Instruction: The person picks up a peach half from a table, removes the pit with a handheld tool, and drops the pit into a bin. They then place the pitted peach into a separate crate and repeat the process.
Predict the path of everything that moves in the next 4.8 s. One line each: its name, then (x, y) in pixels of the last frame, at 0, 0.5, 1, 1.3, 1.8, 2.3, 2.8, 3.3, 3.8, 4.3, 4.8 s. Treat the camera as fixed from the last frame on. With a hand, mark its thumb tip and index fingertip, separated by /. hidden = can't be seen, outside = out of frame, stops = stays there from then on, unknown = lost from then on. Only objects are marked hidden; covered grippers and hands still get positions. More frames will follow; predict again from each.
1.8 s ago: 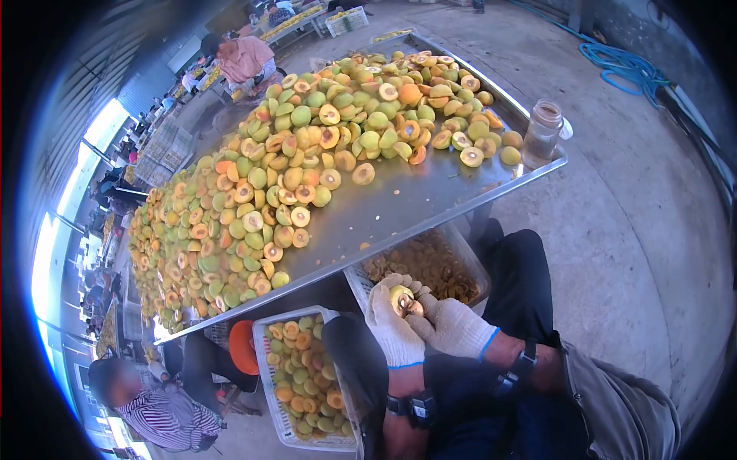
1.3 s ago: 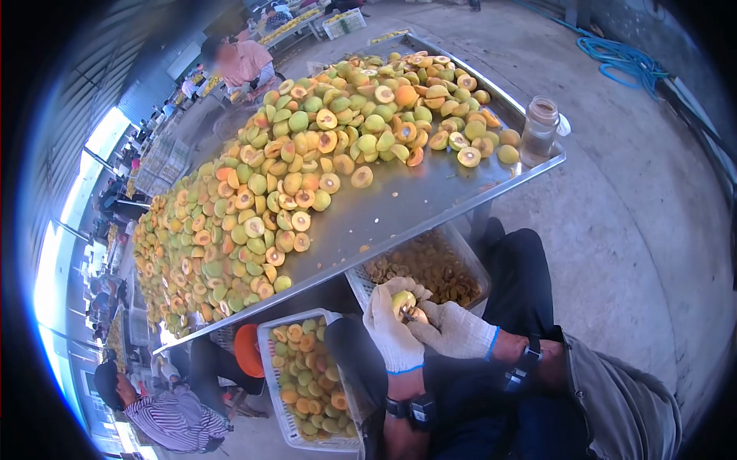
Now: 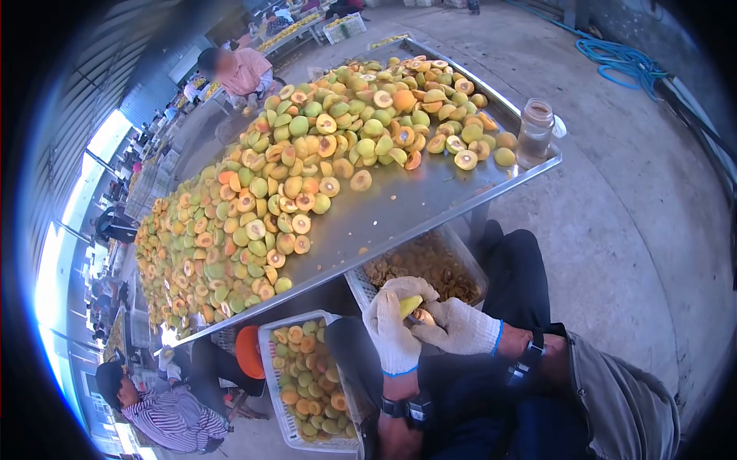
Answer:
small metal pitting knife: (424, 316) (430, 316) (432, 316) (430, 323) (433, 329) (435, 279) (421, 295) (413, 304) (420, 307) (432, 297) (434, 304)
yellow-green peach half: (409, 306) (415, 305) (422, 302) (421, 311) (427, 316) (346, 298) (307, 359) hidden hidden hidden hidden
peach pit with flesh: hidden hidden hidden hidden hidden (429, 275) (416, 291) (404, 303) (408, 305) (418, 292) (424, 298)
left hand: (391, 294)/(420, 297) (396, 283)/(422, 295) (403, 291)/(432, 290) (398, 291)/(432, 301) (415, 294)/(441, 312) (319, 291)/(338, 283) (300, 356)/(297, 349) (300, 340)/(299, 336) (408, 308)/(396, 296) (424, 295)/(408, 276) (420, 295)/(412, 283)
right hand: (416, 330)/(417, 333) (422, 330)/(430, 332) (425, 327)/(436, 349) (423, 330)/(443, 349) (429, 335)/(447, 352) (437, 275)/(439, 304) (421, 296)/(424, 311) (405, 311)/(407, 299) (414, 314)/(412, 296) (425, 302)/(425, 291) (426, 307)/(433, 302)

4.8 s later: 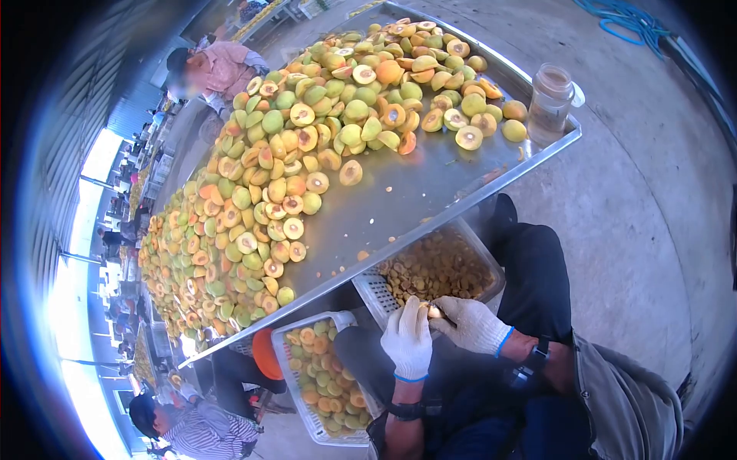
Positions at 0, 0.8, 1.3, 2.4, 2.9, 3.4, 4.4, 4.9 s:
small metal pitting knife: (442, 316) (454, 290) (449, 284) (426, 300) (415, 318) (419, 316) (434, 315) (435, 324)
yellow peach half: (351, 172) (351, 172) (351, 172) (396, 294) (398, 310) (404, 303) (418, 306) (437, 319)
peach pit with flesh: (431, 312) (414, 295) hidden hidden hidden hidden hidden hidden
left hand: (426, 310)/(416, 298) (409, 305)/(399, 298) (342, 185)/(336, 193) (368, 296)/(387, 269) (363, 308)/(387, 288) (368, 296)/(393, 280) (384, 289)/(421, 284) (422, 299)/(451, 310)
right hand: (434, 321)/(441, 313) (445, 297)/(450, 290) (448, 291)/(444, 288) (427, 315)/(434, 300) (415, 329)/(422, 318) (417, 328)/(426, 318) (426, 327)/(428, 333) (435, 330)/(455, 350)

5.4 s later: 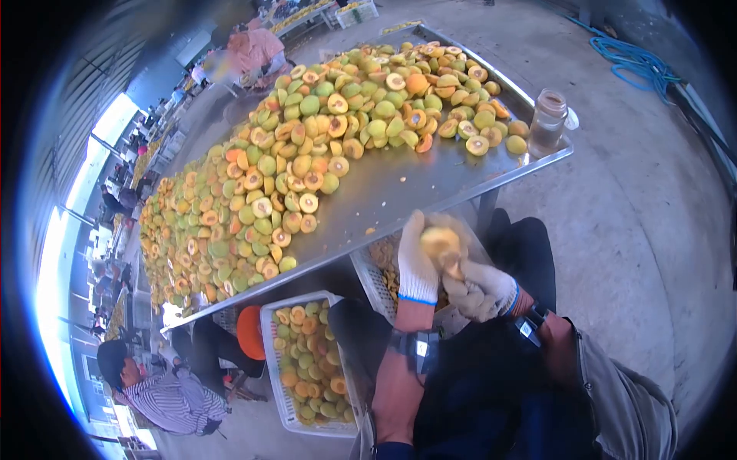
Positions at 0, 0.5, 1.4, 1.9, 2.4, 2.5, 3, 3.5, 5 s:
small metal pitting knife: (453, 270) hidden hidden hidden (443, 240) (436, 244) (411, 252) (416, 271) (415, 289)
yellow peach half: (440, 243) (386, 268) hidden hidden hidden hidden hidden hidden hidden
yellow-green peach half: (329, 183) (329, 183) (329, 183) (344, 193) (362, 206) (371, 222) (392, 272) (404, 275) (402, 278)
left hand: (418, 216)/(447, 229) (356, 254)/(382, 247) (302, 251)/(300, 248) (336, 169)/(313, 191) (350, 199)/(359, 197) (354, 215)/(369, 208) (366, 262)/(393, 251) (379, 270)/(403, 258) (382, 263)/(404, 263)
right hand: (453, 264)/(463, 289) (469, 226)/(467, 250) (455, 241)/(450, 259) (453, 245)/(451, 256) (441, 251)/(438, 260) (434, 255)/(434, 264) (404, 262)/(408, 251) (409, 274)/(415, 266) (410, 297)/(418, 305)

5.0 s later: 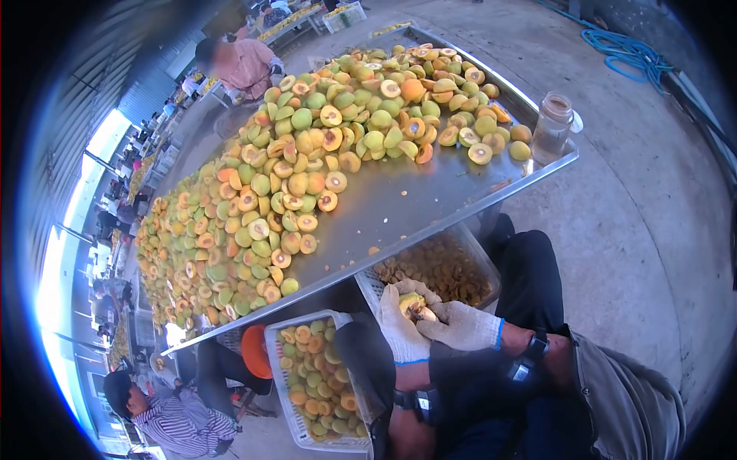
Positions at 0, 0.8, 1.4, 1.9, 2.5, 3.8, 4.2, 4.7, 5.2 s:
small metal pitting knife: (425, 314) (434, 322) (435, 330) (437, 291) (435, 280) (427, 292) (436, 286) stops
yellow-green peach half: (411, 305) (420, 315) (430, 322) (394, 305) (296, 374) hidden hidden hidden hidden
left hand: (389, 290)/(412, 289) (402, 296)/(430, 306) (426, 300)/(445, 315) (361, 293)/(387, 283) (313, 366)/(294, 366) (337, 353)/(333, 349) (342, 329)/(333, 324) (334, 322)/(329, 315) (310, 332)/(304, 330)
right hand: (420, 324)/(428, 328) (427, 333)/(448, 349) (437, 333)/(455, 348) (447, 287)/(451, 318) (437, 283)/(439, 298) (428, 295)/(432, 311) (435, 292)/(439, 305) stops

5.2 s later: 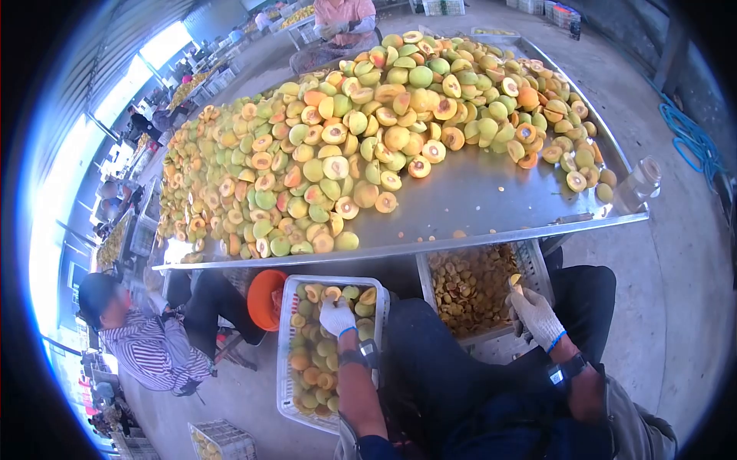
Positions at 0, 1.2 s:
left hand: (344, 298)/(337, 293) (449, 284)/(449, 275)

